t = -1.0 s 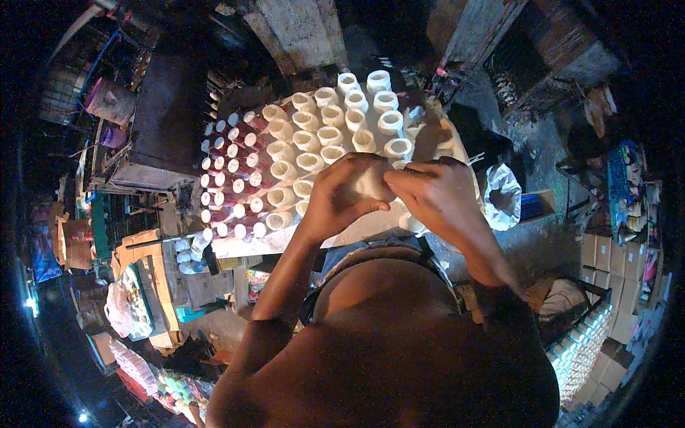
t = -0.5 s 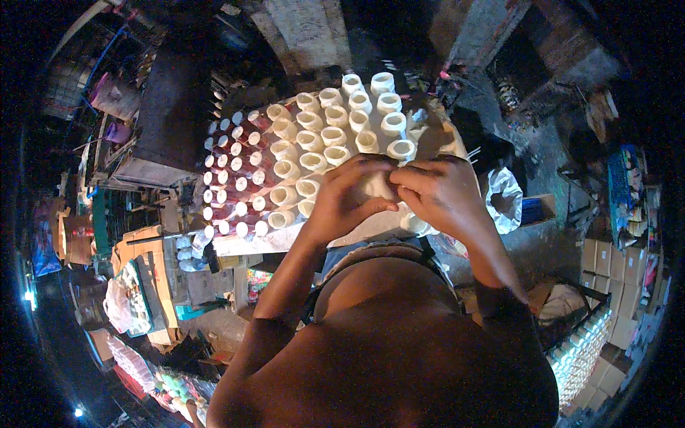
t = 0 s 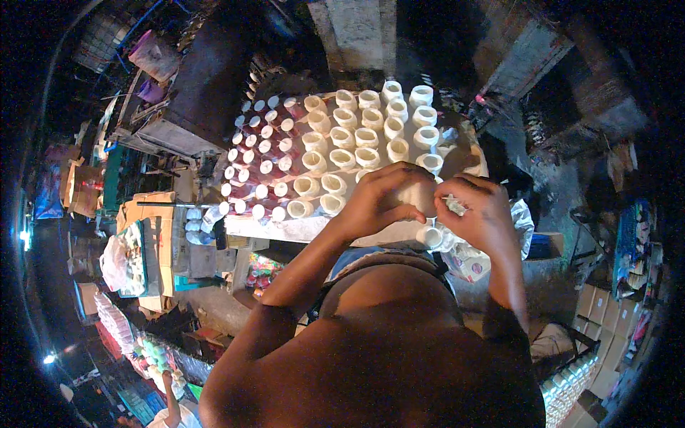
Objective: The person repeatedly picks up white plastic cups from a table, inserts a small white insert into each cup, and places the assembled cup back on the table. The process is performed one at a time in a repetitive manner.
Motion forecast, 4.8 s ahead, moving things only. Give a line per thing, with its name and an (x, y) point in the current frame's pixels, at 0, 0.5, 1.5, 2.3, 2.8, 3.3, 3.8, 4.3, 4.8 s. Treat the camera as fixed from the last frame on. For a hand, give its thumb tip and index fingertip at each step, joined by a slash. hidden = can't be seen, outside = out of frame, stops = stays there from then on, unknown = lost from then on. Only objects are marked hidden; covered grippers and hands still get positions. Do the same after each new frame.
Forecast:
white plastic cup: (417, 196) (411, 189) (404, 179) (405, 165) (410, 188) (396, 200) stops
thin white string insert: hidden hidden hidden hidden hidden (385, 224) (441, 222) (458, 217) (466, 239)
left hand: (422, 217)/(427, 181) (408, 194)/(403, 170) (370, 164)/(391, 156) (381, 156)/(372, 137) (387, 193)/(391, 188) (373, 227)/(375, 202) (430, 228)/(430, 232) (444, 225)/(449, 210) (457, 235)/(455, 239)
right hand: (440, 201)/(441, 194) (456, 188)/(465, 167) (404, 188)/(411, 170) (431, 204)/(433, 198) (413, 201)/(427, 199) (395, 233)/(396, 227) (468, 214)/(461, 189) (484, 206)/(475, 198) (502, 218)/(496, 215)

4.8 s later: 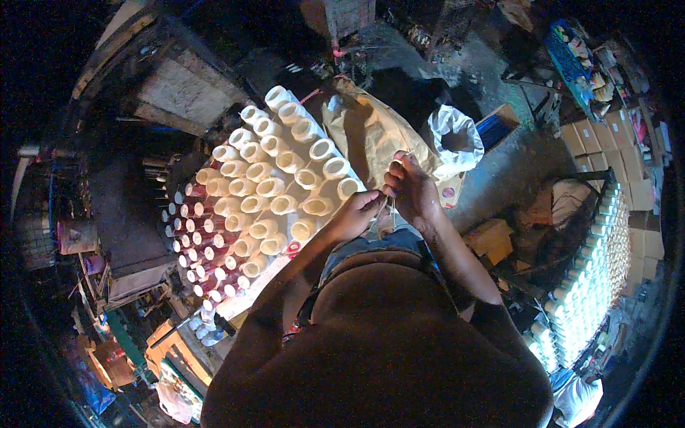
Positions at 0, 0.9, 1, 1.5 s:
white plastic cup: (349, 189) (349, 191) (349, 191) (363, 169)
thin white string insert: (390, 199) (401, 162) (402, 169) (426, 170)
left hand: (381, 199)/(384, 203) (361, 195)/(364, 177) (362, 195)/(373, 179) (362, 179)/(354, 157)
right hand: (409, 155)/(399, 157) (392, 165)/(389, 169) (394, 176)/(392, 179) (417, 170)/(414, 169)

